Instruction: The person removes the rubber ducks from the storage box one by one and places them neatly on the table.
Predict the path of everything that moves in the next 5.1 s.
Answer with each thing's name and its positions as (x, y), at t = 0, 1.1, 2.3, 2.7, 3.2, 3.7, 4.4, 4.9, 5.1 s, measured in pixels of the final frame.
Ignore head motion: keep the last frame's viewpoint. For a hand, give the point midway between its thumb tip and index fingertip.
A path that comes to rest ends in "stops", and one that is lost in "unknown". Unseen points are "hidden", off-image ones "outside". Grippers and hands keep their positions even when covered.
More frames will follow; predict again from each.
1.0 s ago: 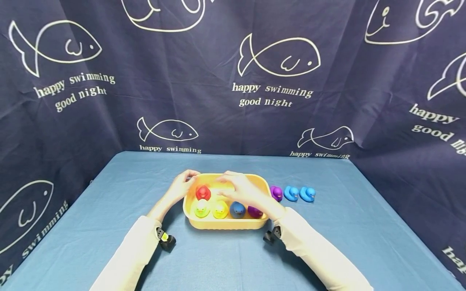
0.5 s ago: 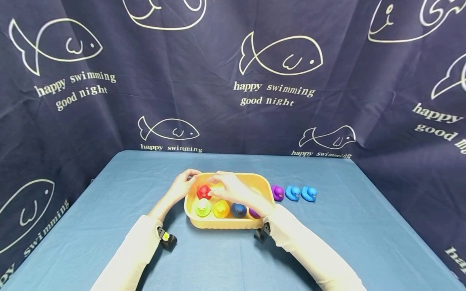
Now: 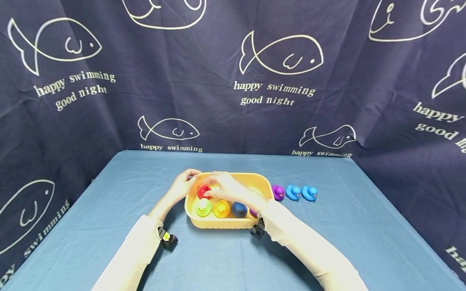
red rubber duck: (205, 192) (205, 192) (210, 193) (211, 191) (216, 187) (223, 187) (235, 189) (247, 188) (252, 188)
right hand: (207, 190) (206, 195) (211, 194) (212, 193) (217, 188) (225, 185) (238, 188) (250, 188) (255, 187)

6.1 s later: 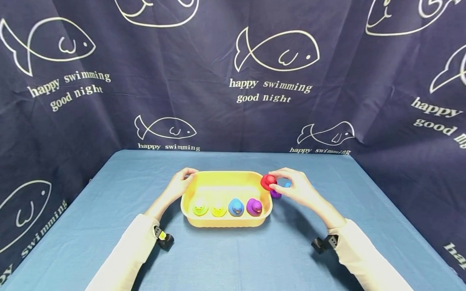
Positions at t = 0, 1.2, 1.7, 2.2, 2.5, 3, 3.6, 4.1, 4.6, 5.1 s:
red rubber duck: (269, 183) (290, 186) (297, 187) (307, 186) (311, 185) (317, 186) (323, 188) (322, 192) stops
right hand: (275, 181) (298, 184) (307, 184) (316, 183) (320, 183) (326, 183) (333, 186) (333, 189) (332, 191) (331, 187)

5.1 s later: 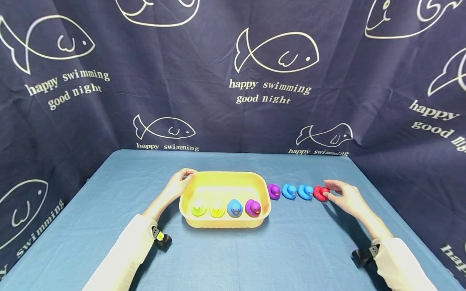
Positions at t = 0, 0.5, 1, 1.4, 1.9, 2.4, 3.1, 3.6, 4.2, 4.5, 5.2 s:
right hand: (330, 189) (319, 187) (304, 188) (290, 191) (276, 193) (264, 197) (255, 205) (255, 210) (258, 211) (258, 209) (254, 203)

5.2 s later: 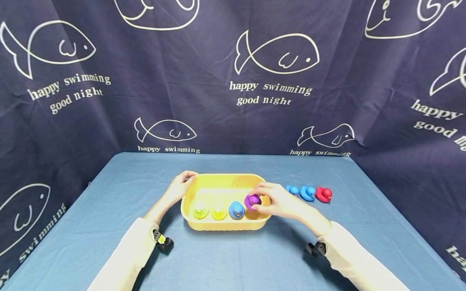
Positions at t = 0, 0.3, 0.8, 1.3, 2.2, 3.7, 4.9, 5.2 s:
purple rubber duck: (253, 202) (255, 202) (260, 202) (271, 199) (282, 207) stops
right hand: (256, 204) (258, 203) (268, 203) (278, 202) (290, 209) (288, 214) (286, 213) (285, 207)

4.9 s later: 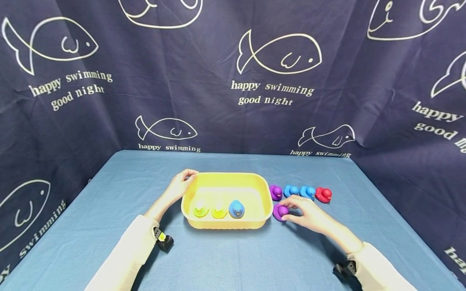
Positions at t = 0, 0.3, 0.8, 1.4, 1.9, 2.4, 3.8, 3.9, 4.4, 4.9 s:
right hand: (286, 213) (286, 207) (277, 201) (259, 205) (247, 207) (239, 208) (238, 212) (238, 212) (239, 209) (242, 209)

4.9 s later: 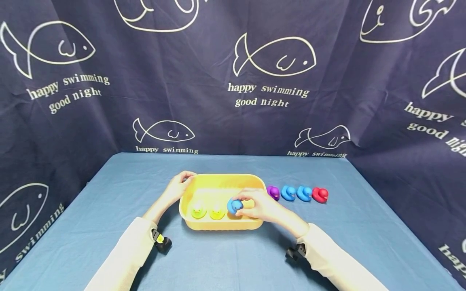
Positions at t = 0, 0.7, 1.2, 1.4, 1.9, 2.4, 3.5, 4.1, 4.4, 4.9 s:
blue rubber duck: (235, 207) (244, 204) (254, 202) (257, 200) (265, 200) (271, 200) (286, 203) (293, 207) stops
right hand: (239, 209) (247, 205) (257, 203) (261, 202) (270, 202) (277, 202) (292, 205) (298, 207) stops

